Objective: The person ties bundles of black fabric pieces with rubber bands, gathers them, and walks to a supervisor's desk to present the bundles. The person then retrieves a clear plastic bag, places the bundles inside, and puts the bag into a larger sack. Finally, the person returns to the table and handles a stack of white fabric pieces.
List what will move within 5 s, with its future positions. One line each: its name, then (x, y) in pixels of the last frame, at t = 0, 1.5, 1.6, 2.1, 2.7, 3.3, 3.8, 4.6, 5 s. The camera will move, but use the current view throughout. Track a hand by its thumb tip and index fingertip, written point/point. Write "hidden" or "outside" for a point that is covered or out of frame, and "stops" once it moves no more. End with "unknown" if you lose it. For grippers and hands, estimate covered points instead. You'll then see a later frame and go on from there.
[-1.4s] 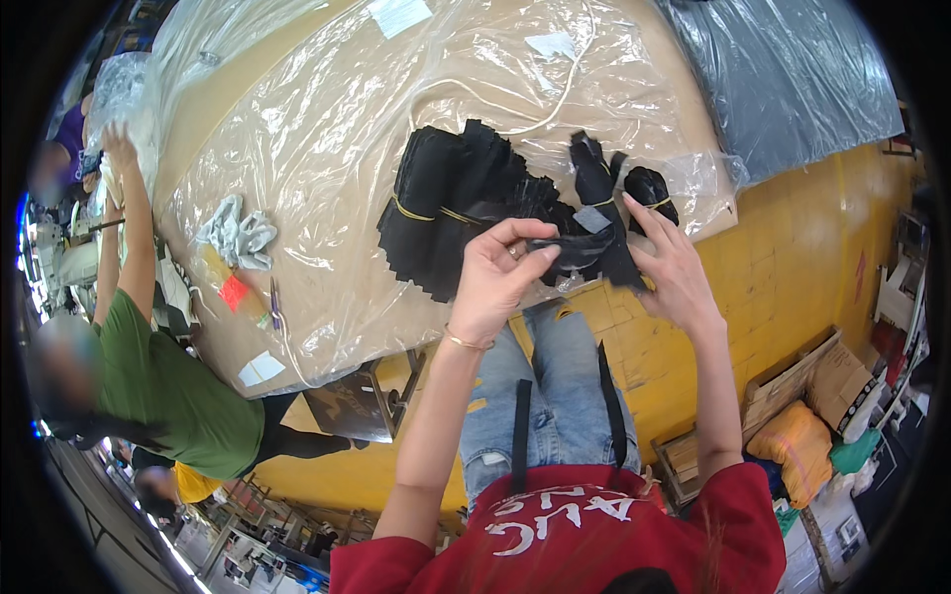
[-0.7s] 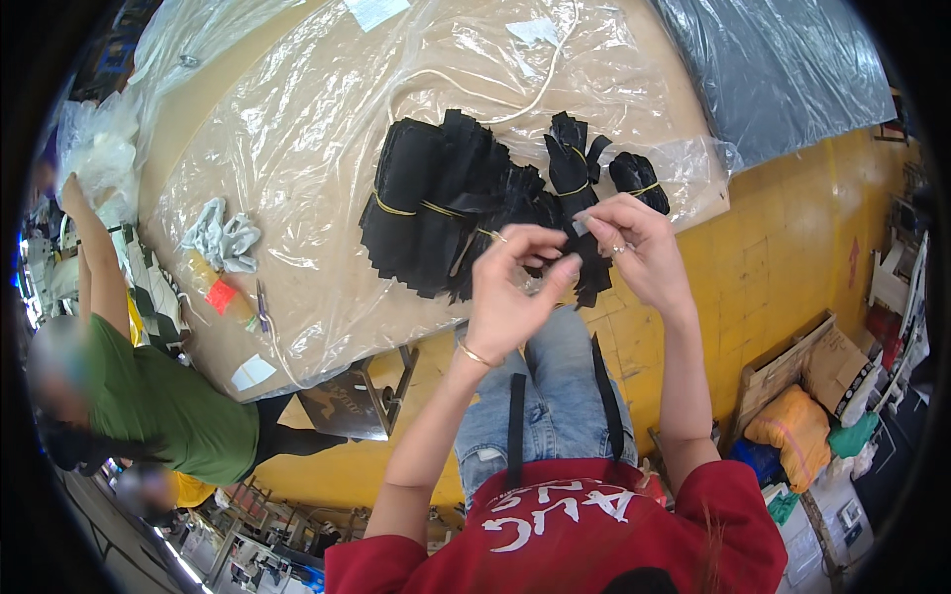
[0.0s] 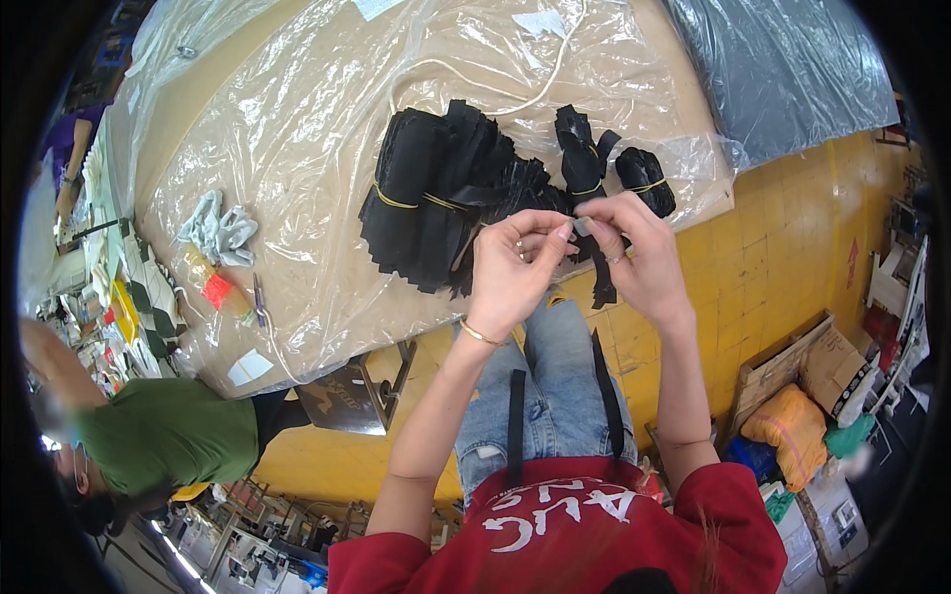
single black fabric strip: (580, 238) (584, 263) stops
translucent backing film strip: (581, 226) hidden hidden hidden hidden hidden hidden (583, 259) hidden
left hand: (569, 232)/(570, 227) (571, 281)/(582, 257) (569, 276)/(580, 254) (565, 259)/(570, 244) stops
right hand: (593, 220)/(592, 209) (596, 282)/(594, 266) (593, 280)/(591, 265) (586, 262)/(589, 253) (588, 263)/(591, 257) (590, 266)/(590, 256) (590, 267)/(594, 259) (589, 260)/(594, 261) (600, 264)/(607, 262)

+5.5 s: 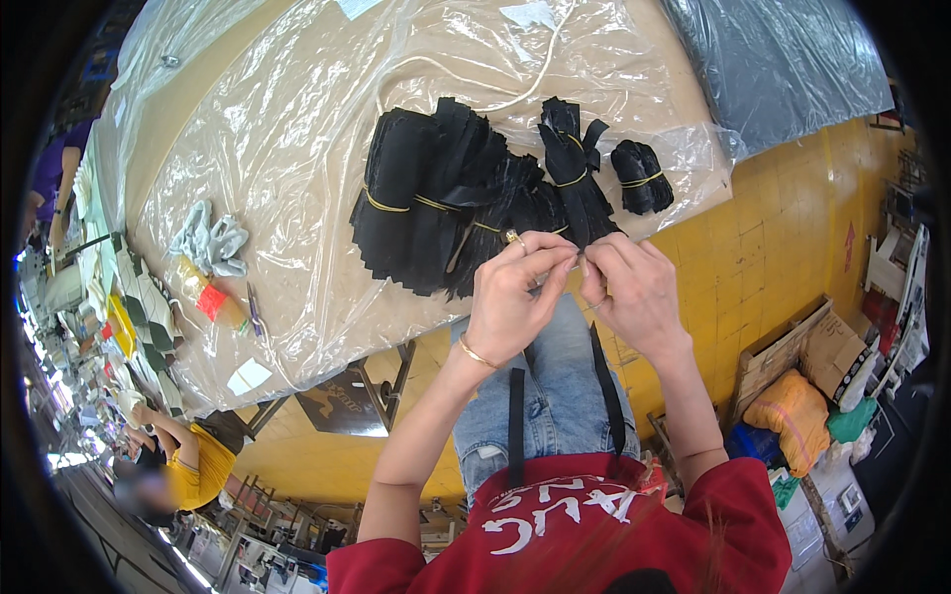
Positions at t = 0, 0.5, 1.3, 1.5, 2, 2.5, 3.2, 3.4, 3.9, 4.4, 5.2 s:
long bundle of black strips: (572, 178) (572, 178) (572, 178) (572, 178) (572, 178) (572, 178) (597, 208) (601, 207) (628, 234) (596, 192) (592, 178)
single black fabric strip: (580, 255) (575, 256) (572, 244) (567, 238) (579, 249) (561, 232) (599, 207) (603, 206) (633, 233) (637, 269) (592, 297)
translucent backing film strip: hidden hidden (569, 247) (562, 243) (583, 238) (626, 191) (631, 218) (635, 217) (673, 247) (704, 271) (639, 287)
left hand: (568, 262)/(573, 253) (558, 261)/(565, 254) (552, 255)/(556, 246) (547, 253)/(552, 246) (566, 260)/(564, 253) (523, 260)/(523, 260) (577, 219)/(582, 176) (580, 215)/(584, 172) (599, 232)/(597, 160) (605, 184)/(609, 148) (615, 303)/(604, 283)
right hand: (588, 266)/(595, 263) (592, 265)/(600, 260) (600, 250)/(604, 247) (604, 243)/(608, 233) (601, 248)/(603, 233) (669, 179)/(651, 182) (661, 210)/(645, 208) (665, 213)/(650, 212) (678, 218)/(682, 219) (729, 248)/(726, 237) (701, 251)/(667, 252)

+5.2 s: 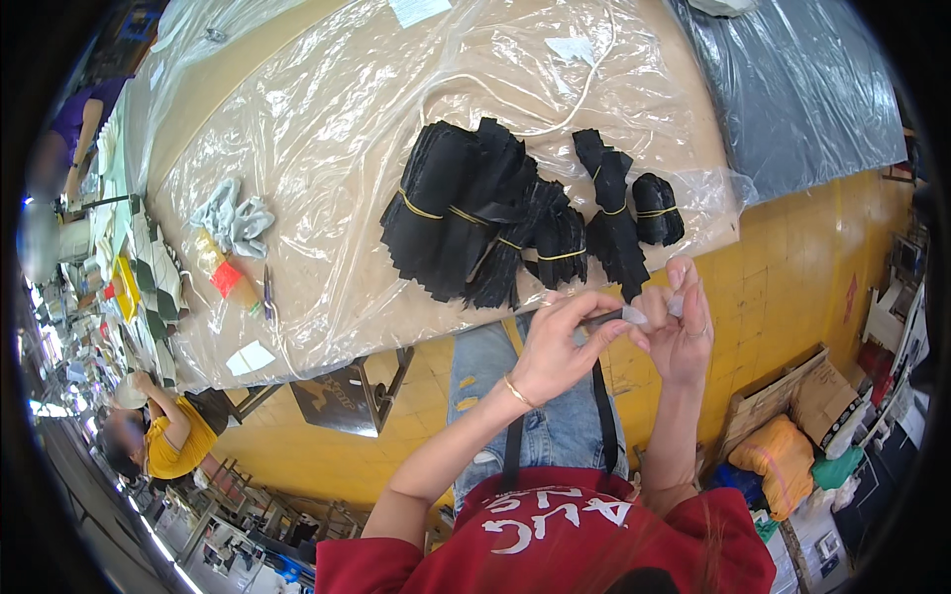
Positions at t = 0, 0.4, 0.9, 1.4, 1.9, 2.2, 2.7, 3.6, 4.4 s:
long bundle of black strips: (611, 209) (611, 209) (611, 209) (611, 209) (610, 183) (615, 196) (612, 184) (618, 181) (616, 221)
bundle of rounded black fabric pieces: (426, 187) (426, 187) (426, 187) (426, 187) (426, 187) (426, 187) (426, 187) (426, 187) (447, 171)
single black fabric strip: (602, 318) (585, 309) (531, 337) (664, 304) (621, 265) (620, 263) (610, 261) (614, 257) hidden
translucent backing film strip: (646, 312) (699, 299) (684, 277) (666, 252) hidden hidden hidden hidden hidden
left hand: (621, 326)/(613, 307) (565, 313)/(558, 307) (551, 319)/(542, 310) (623, 314)/(634, 286) (602, 225)/(605, 205) (601, 206)/(603, 197) (603, 221)/(607, 209) (617, 205)/(614, 198) (502, 193)/(424, 141)
right hand: (705, 285)/(675, 282) (759, 261)/(748, 266) (734, 281)/(719, 282) (672, 252)/(653, 246) (620, 229)/(617, 227) (616, 221)/(624, 199) (616, 210)/(619, 205) (634, 213)/(641, 207) (657, 200)/(687, 184)

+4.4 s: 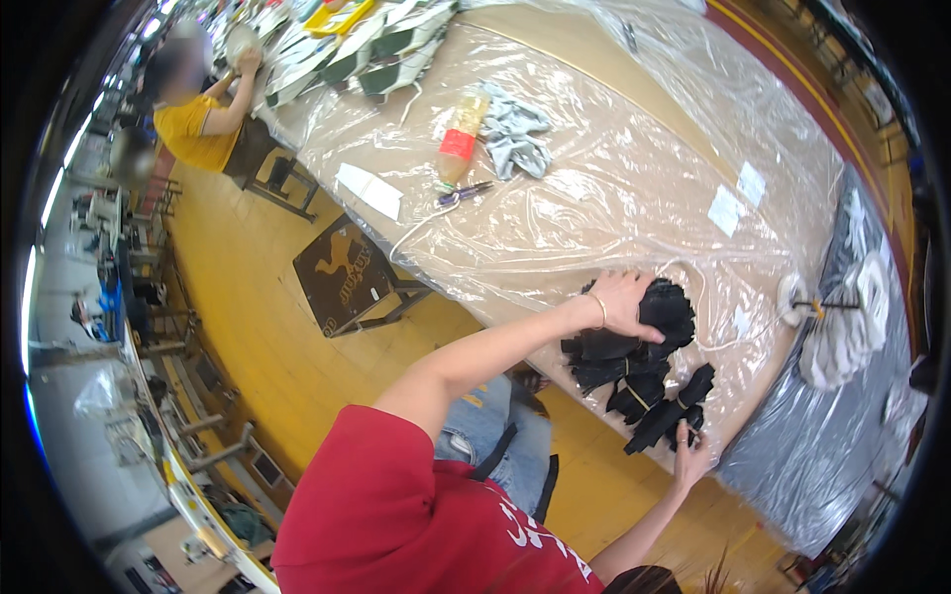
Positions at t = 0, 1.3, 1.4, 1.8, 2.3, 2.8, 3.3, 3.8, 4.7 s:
bundle of rounded black fabric pieces: (654, 304) hidden hidden hidden hidden hidden (625, 312) stops
plastic bottle with red label: (458, 144) outside outside (325, 7) stops
crumpled light grey cloth: (513, 134) (513, 134) (513, 134) (513, 134) (513, 134) (513, 134) (508, 150) (760, 362) (781, 363)
flat white paper strips: (369, 190) (369, 190) (369, 190) (369, 190) (369, 190) (376, 193) (368, 204) (597, 202) (781, 350)
large clear plastic sheet: (624, 193) (624, 193) (624, 193) (624, 193) (624, 193) (624, 193) (624, 193) (624, 193) (603, 212)
left hand: (657, 344)/(648, 272) (322, 8)/(324, 2) (319, 2)/outside (323, 9)/(332, 4) (320, 16)/(335, 8) (381, 213)/(412, 177) (364, 214)/(364, 205) (595, 192)/(602, 199) (720, 333)/(728, 319)
right hand: (680, 425)/(696, 434) (529, 206)/(548, 196) (531, 220)/(550, 213) (517, 212)/(534, 207) (523, 217)/(540, 223) (518, 250)/(534, 250) (513, 170)/(523, 141) (754, 370)/(765, 378) (695, 465)/(688, 475)

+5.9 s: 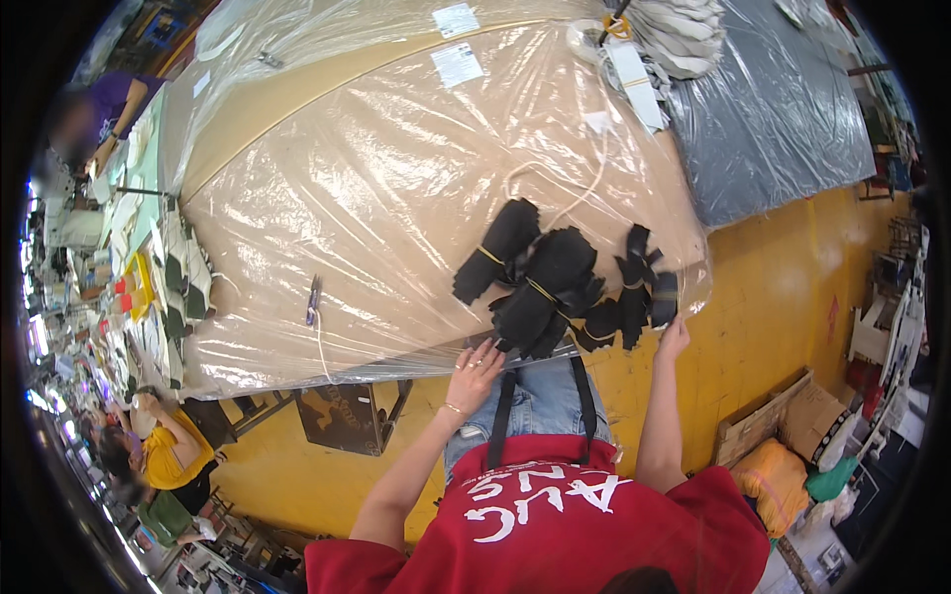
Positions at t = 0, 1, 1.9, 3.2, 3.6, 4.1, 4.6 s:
small black fabric bundle: (664, 298) (664, 298) (664, 298) (664, 298) (664, 298) (615, 170) (652, 172)
bundle of rounded black fabric pieces: (496, 251) (496, 251) (496, 251) (496, 251) (496, 251) (462, 129) (447, 178)
large black fabric bundle: (544, 291) (536, 278) (486, 234) stops
large clear plastic sheet: (409, 193) (396, 189) (397, 204) (399, 213) (394, 201) (378, 194) (378, 194)
left hand: (497, 371)/(502, 355) (610, 342)/(554, 320) (500, 206)/(477, 164) (474, 371)/(486, 349) (487, 389)/(480, 356) (470, 114)/(425, 119) (457, 170)/(449, 169)
right hand: (680, 309)/(669, 318) (661, 246)/(649, 267) (675, 302)/(661, 313) (680, 298)/(673, 301) (741, 273)/(756, 272) (628, 188)/(628, 152) (657, 166)/(649, 158)

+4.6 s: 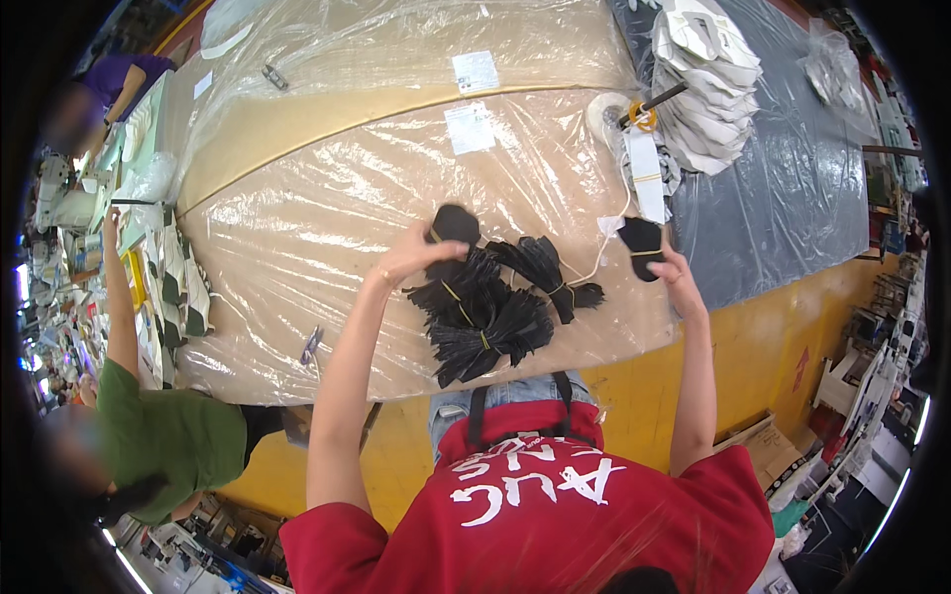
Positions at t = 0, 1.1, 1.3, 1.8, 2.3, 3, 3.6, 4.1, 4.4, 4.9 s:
long bundle of black strips: (553, 282) (606, 325) (584, 366) (548, 359) (437, 407) hidden hidden hidden hidden hidden
small black fabric bundle: (643, 248) (631, 329) (598, 382) (555, 376) (456, 425) (393, 560) (277, 551) (223, 549) (187, 526) (143, 497)
bundle of rounded black fabric pieces: (452, 238) (465, 298) (456, 300) (483, 341) (371, 452) (435, 583) (311, 570) (246, 571) (207, 546) (160, 514)
large black fabric bundle: (461, 297) (482, 325) (477, 328) (511, 359) (411, 416) (422, 561) (306, 556) (245, 557) (205, 535) (157, 505)
bundle of thin black strips: (487, 339) (492, 347) (486, 350) (525, 373) (407, 440) (405, 578) (292, 570) (234, 563) (196, 541) (150, 510)
left hand: (465, 252)/(455, 236) (491, 336)/(452, 255) (485, 320)/(444, 238) (509, 359)/(489, 307) (375, 427)/(386, 384) (429, 568)/(425, 547) (301, 567)/(304, 549) (251, 564)/(251, 552) (205, 543)/(208, 531) (158, 514)/(162, 505)
right hand: (648, 260)/(643, 245) (636, 351)/(633, 308) (599, 396)/(588, 365) (580, 362)/(558, 339) (457, 419)/(459, 362) (412, 563)/(392, 541) (289, 546)/(285, 534) (232, 553)/(233, 543) (195, 526)/(197, 517) (147, 495)/(150, 490)

